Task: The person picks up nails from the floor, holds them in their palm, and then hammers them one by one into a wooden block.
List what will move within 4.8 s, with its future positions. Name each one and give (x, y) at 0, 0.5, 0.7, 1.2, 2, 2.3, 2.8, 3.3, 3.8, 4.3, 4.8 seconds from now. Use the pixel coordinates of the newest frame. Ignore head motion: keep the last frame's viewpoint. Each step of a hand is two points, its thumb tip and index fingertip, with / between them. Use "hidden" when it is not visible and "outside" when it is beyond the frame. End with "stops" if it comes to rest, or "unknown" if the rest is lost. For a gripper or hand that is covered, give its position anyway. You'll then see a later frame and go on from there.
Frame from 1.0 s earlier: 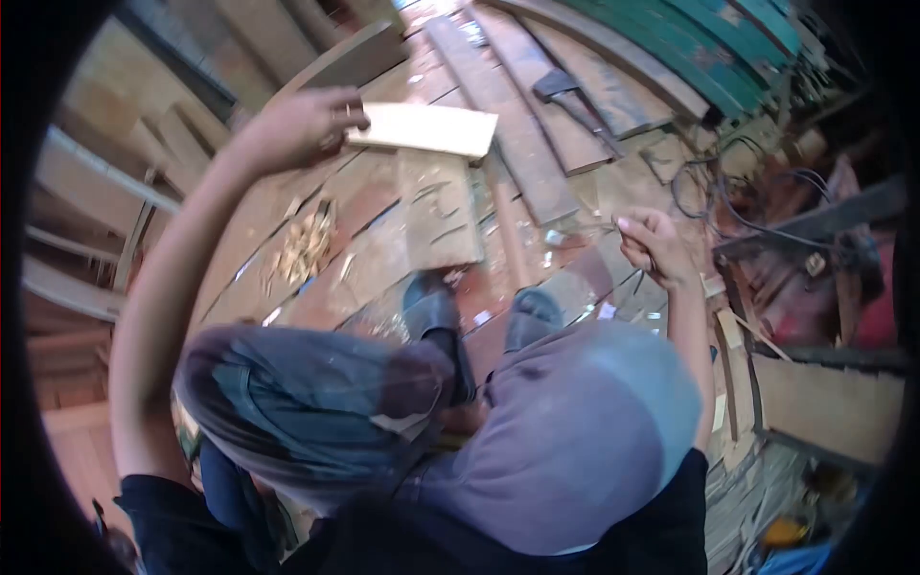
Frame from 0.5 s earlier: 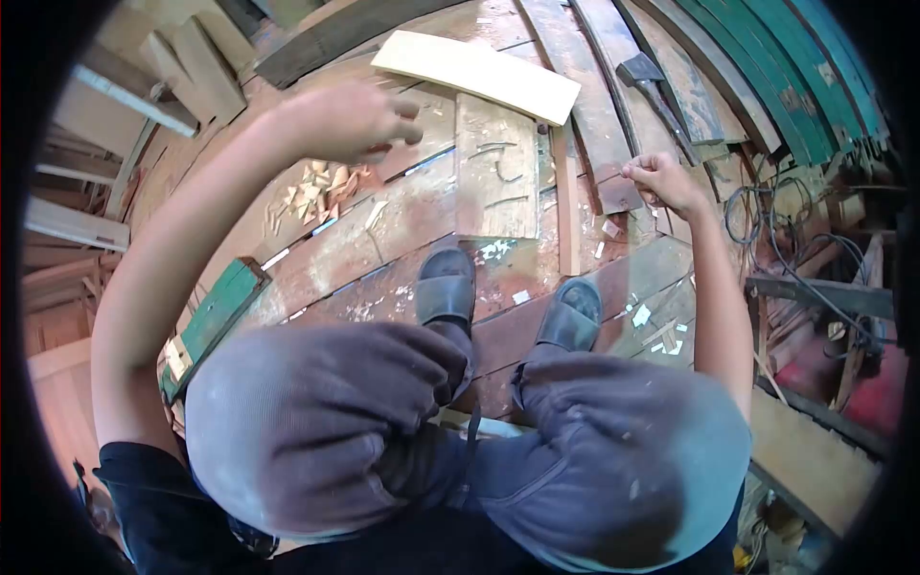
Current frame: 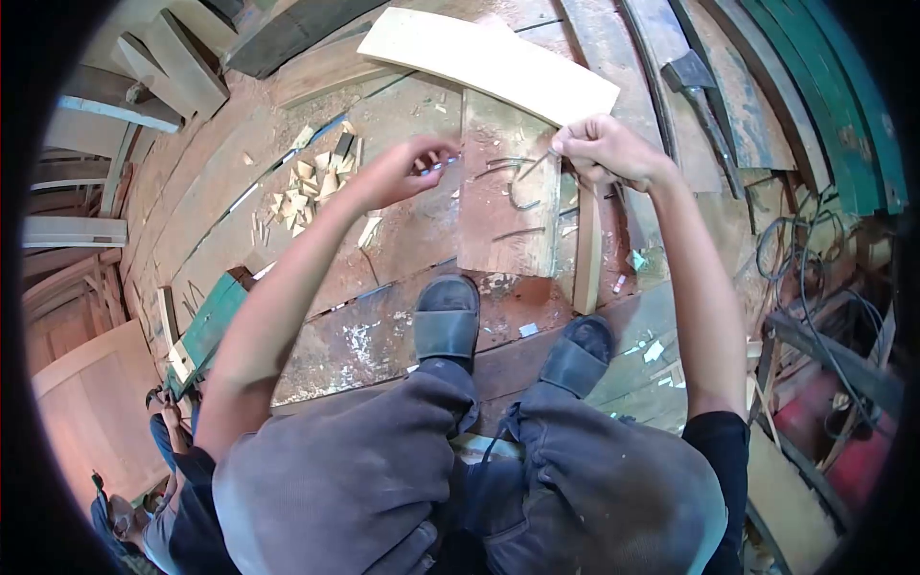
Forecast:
claw hammer with black handle: hidden hidden hidden hidden hidden hidden hidden (720, 427) (701, 438) (697, 440) (704, 445)
long metal nail: (533, 165) (529, 126) (541, 118) (521, 122) (515, 128) stops
left hand: (437, 176)/(451, 160) (488, 160)/(522, 135) (496, 151)/(526, 136) (490, 154)/(503, 123) (478, 167)/(477, 141) (474, 186)/(489, 158) (525, 138)/(555, 131) (555, 151)/(560, 147) (467, 138)/(475, 125) (430, 156)/(433, 150) (416, 163)/(423, 150)
right hand: (557, 148)/(558, 160) (526, 94)/(524, 95) (537, 69)/(524, 71) (553, 112)/(532, 103) (549, 116)/(551, 109) (698, 284)/(699, 279) (722, 408)/(723, 403) (721, 351)/(721, 346) (684, 452)/(689, 453) stops

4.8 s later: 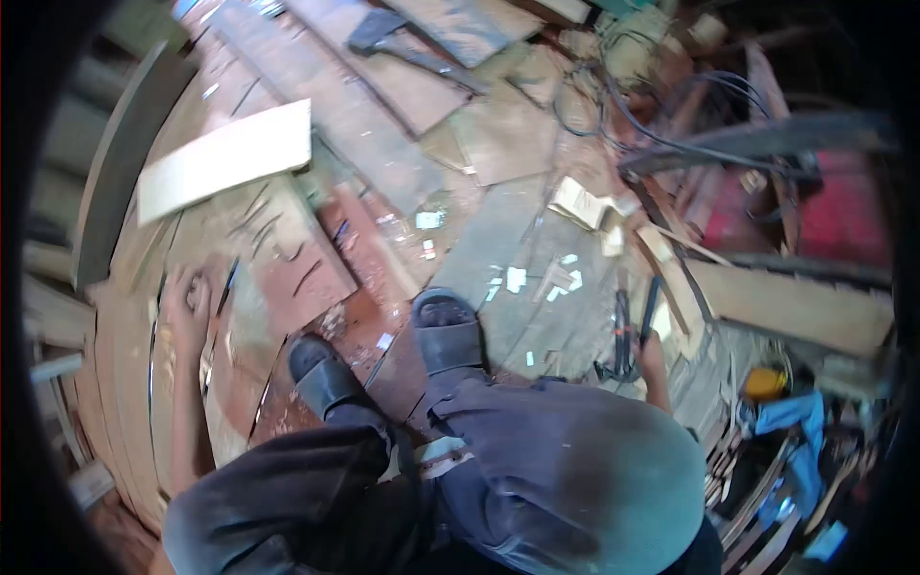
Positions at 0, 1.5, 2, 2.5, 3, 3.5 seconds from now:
claw hammer with black handle: (648, 316) (460, 270) (475, 254) (442, 213) (318, 305) (270, 355)
slightly bent metal nail: (306, 276) hidden (290, 264) (276, 293) (290, 289) (284, 292)
left hand: (202, 285)/(200, 272) (304, 283)/(302, 268) (270, 263)/(270, 251) (252, 315)/(249, 306) (267, 315)/(266, 309) (266, 313)/(264, 308)
right hand: (634, 341)/(642, 335) (476, 331)/(490, 344) (478, 319)/(490, 336) (489, 295)/(503, 303) (425, 361)/(450, 357) (335, 382)/(360, 406)

